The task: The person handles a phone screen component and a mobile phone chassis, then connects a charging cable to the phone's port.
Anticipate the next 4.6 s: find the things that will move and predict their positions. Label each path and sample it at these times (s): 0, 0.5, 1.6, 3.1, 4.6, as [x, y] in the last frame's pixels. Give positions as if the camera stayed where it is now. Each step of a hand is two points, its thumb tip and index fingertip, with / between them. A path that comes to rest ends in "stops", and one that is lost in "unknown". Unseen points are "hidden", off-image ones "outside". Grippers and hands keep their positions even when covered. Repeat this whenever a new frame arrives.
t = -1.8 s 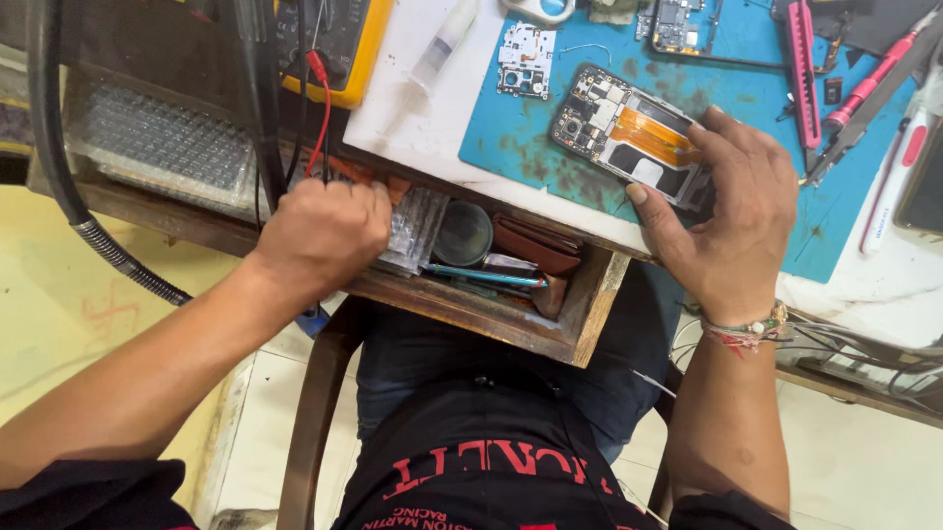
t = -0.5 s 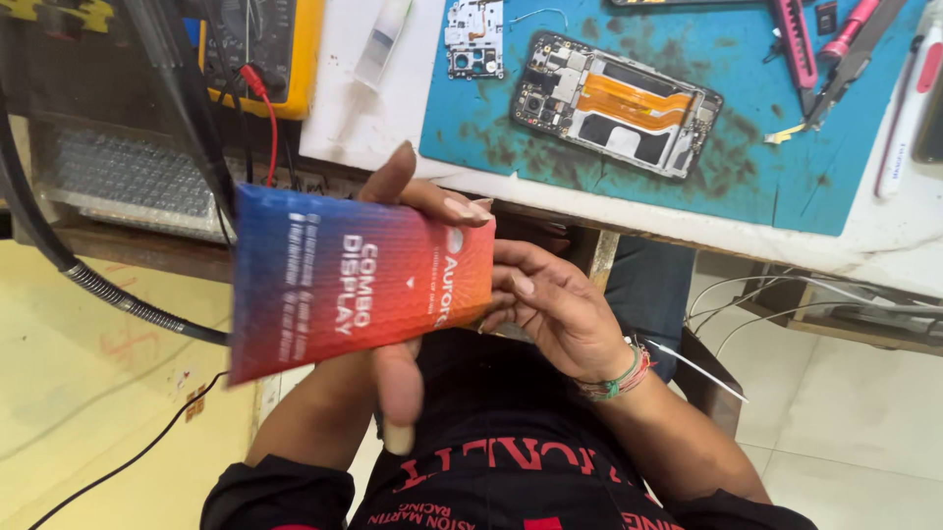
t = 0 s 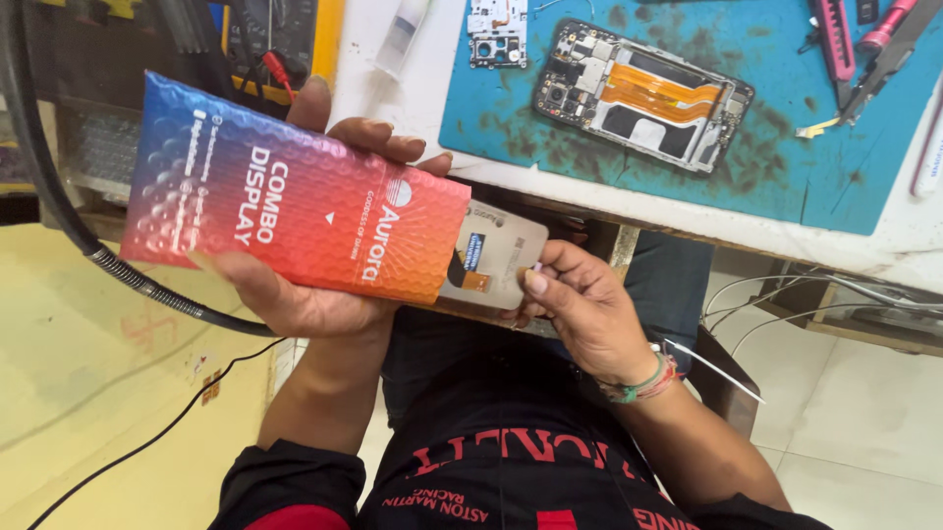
red and blue Aurora display pouch: [295, 203] [396, 224] [511, 306] [295, 225] hidden
red and blue Aurora display pouch: hidden hidden [346, 189] [411, 187] [792, 80]
silver-backed phone screen: [494, 262] [533, 275] hidden hidden hidden
wooden drawer: [354, 221] [354, 221] [329, 259] [349, 238] hidden
left hand: [211, 272]/[324, 128] [332, 252]/[433, 164] [478, 371]/[477, 345] [476, 300]/[396, 213] [603, 340]/[612, 327]
right hand: [535, 277]/[519, 264] [541, 292]/[527, 277] [576, 341]/[552, 324] [464, 232]/[464, 229] [919, 150]/[894, 127]

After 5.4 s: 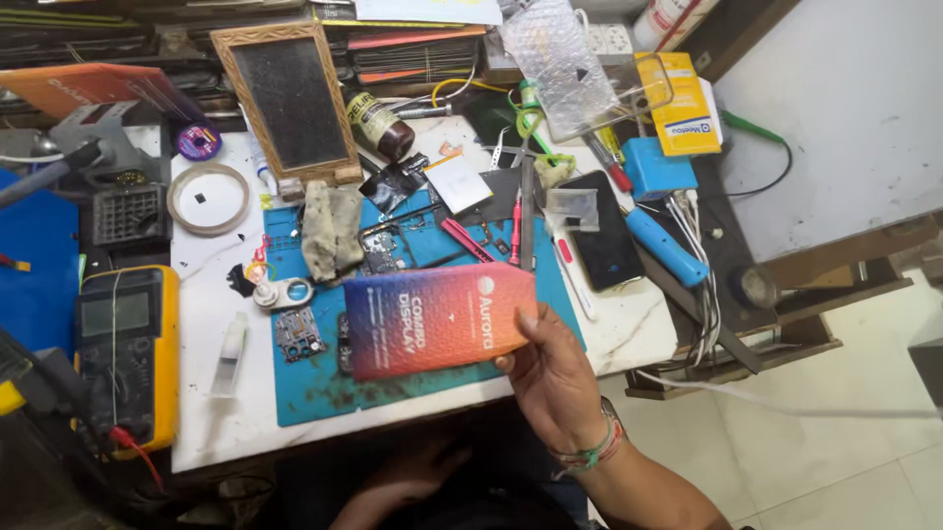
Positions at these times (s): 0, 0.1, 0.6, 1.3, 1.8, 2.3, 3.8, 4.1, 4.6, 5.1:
red and blue Aurora display pouch: [439, 318] [441, 312] [423, 340] [312, 249] [312, 249] [346, 254] [406, 233] [423, 265] stops
wooden drawer: hidden hidden hidden hidden hidden hidden hidden hidden [260, 451] outside
left hand: [465, 469]/[460, 453] [449, 483]/[452, 470] [484, 366]/[435, 245] [409, 311]/[281, 277] [412, 298]/[353, 230] [381, 296]/[344, 210] [435, 444]/[421, 425] [326, 478]/[273, 457] [316, 475]/[268, 447] outside
right hand: [532, 307]/[511, 306] [532, 305]/[510, 298] [488, 293]/[452, 303] [574, 274]/[555, 258] [568, 279]/[549, 263] [571, 264]/[553, 249] [463, 223]/[476, 173] [491, 323]/[507, 267] [472, 342]/[476, 308] outside

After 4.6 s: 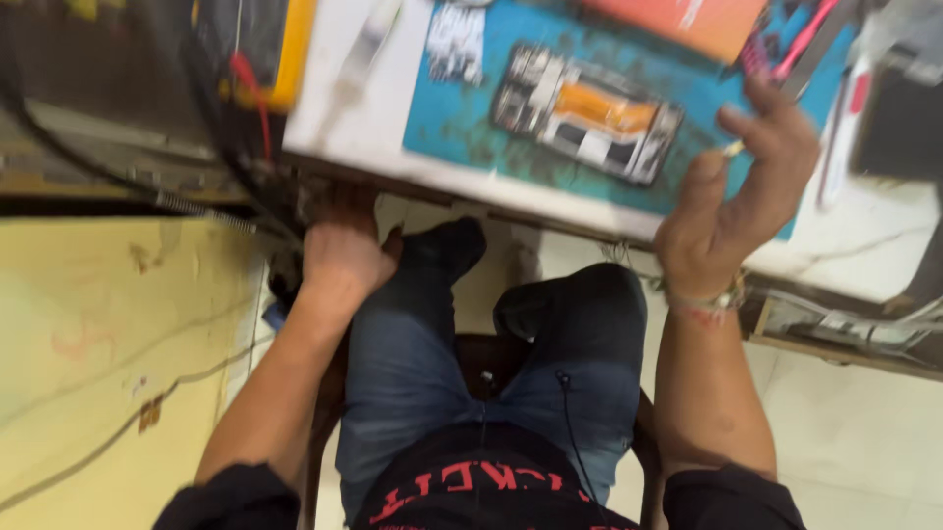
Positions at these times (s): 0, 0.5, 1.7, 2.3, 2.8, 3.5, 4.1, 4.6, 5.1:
wooden drawer: [354, 180] [303, 266] [305, 302] [285, 317] stops
left hand: [398, 228]/[364, 178] [384, 371]/[357, 346] [377, 406]/[359, 374] [357, 459]/[356, 440] [242, 168]/[223, 134] [257, 169]/[266, 172] [286, 173]/[284, 164] [249, 195]/[263, 169] [299, 273]/[253, 215]
right hand: [704, 151]/[724, 114] [445, 320]/[439, 283] [316, 249]/[289, 199] [268, 219]/[298, 161] [263, 214]/[298, 153] [274, 217]/[320, 185] [283, 222]/[323, 173] [276, 238]/[289, 164] [358, 294]/[349, 243]

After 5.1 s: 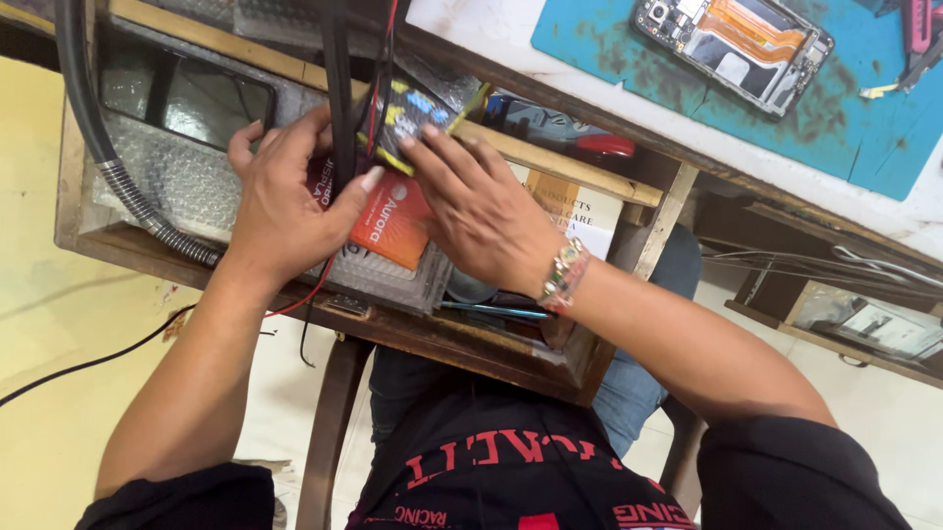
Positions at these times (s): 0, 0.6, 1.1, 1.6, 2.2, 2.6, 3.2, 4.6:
wooden drawer: [357, 238] [357, 238] [357, 238] [363, 228] [347, 239] [350, 225] [449, 119] [526, 155]
black and yellow Blue Horse pouch: [420, 121] [549, 279] [767, 38] [795, 28] stops
black hose and test leads bunch: [346, 147] [346, 147] [346, 147] [346, 147] [346, 147] [329, 152] [307, 45] [338, 157]
left hand: [373, 185]/[335, 112] [379, 286]/[336, 246] [409, 400]/[394, 386] [431, 376]/[359, 330] [468, 350]/[400, 304] [481, 326]/[386, 285] [504, 185]/[461, 158] [375, 231]/[309, 238]
right hand: [425, 223]/[425, 166] [593, 336]/[664, 333] [761, 28]/outside [825, 2]/outside [367, 180]/[342, 111] [314, 99]/[293, 33] [305, 74]/[287, 49] [336, 43]/[313, 44]

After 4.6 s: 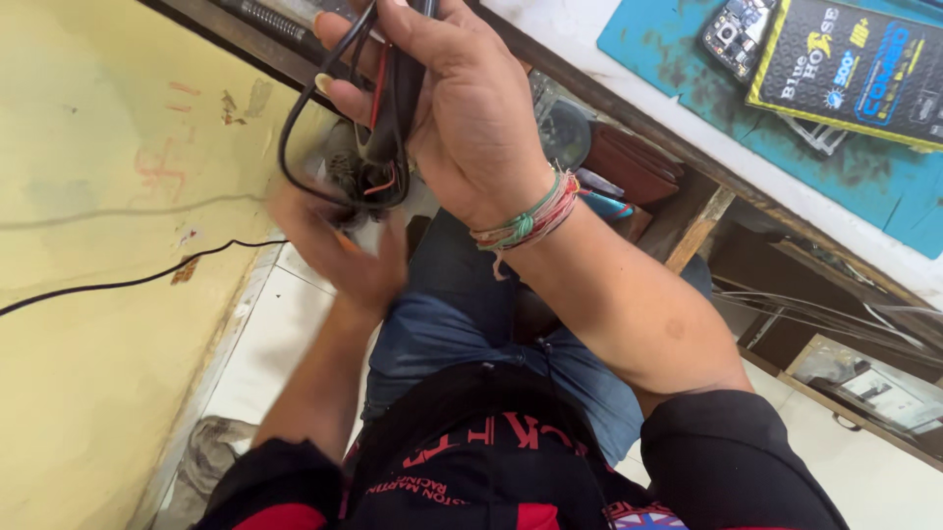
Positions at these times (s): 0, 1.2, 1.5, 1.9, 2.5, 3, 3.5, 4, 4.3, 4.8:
wooden drawer: [567, 147] [440, 111] [425, 111] [521, 46] hidden hidden hidden hidden hidden hidden
black and yellow Blue Horse pouch: [852, 71] [852, 71] [852, 71] [852, 71] [771, 137] [849, 81] outside outside outside outside
black hose and test leads bunch: [383, 110] outside stops
left hand: [403, 193]/[338, 186] [504, 243]/[424, 172] [521, 225]/[437, 160] [555, 122]/[499, 40] [561, 272]/[562, 261] [593, 249]/[584, 242] outside outside outside outside
right hand: outside [502, 210]/[528, 169] [495, 274]/[501, 252] [563, 154]/[589, 124] [750, 207]/[852, 87] [840, 122]/[905, 80] outside outside outside outside

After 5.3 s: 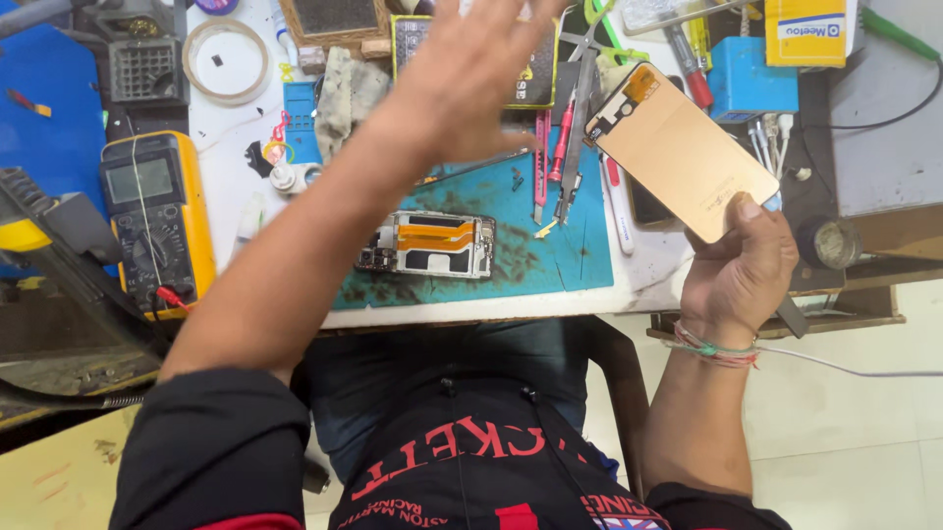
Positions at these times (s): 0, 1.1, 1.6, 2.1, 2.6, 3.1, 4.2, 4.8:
black phone screen with copper back: [681, 152] [501, 132] [478, 145] [485, 110] [469, 122] [469, 122] [469, 122] [479, 132]
right hand: [752, 209]/[742, 202] [538, 209]/[536, 194] [532, 210]/[517, 190] [543, 115]/[551, 83] [508, 235]/[499, 222] [515, 246]/[502, 230] [509, 206]/[525, 209] [529, 136]/[553, 123]

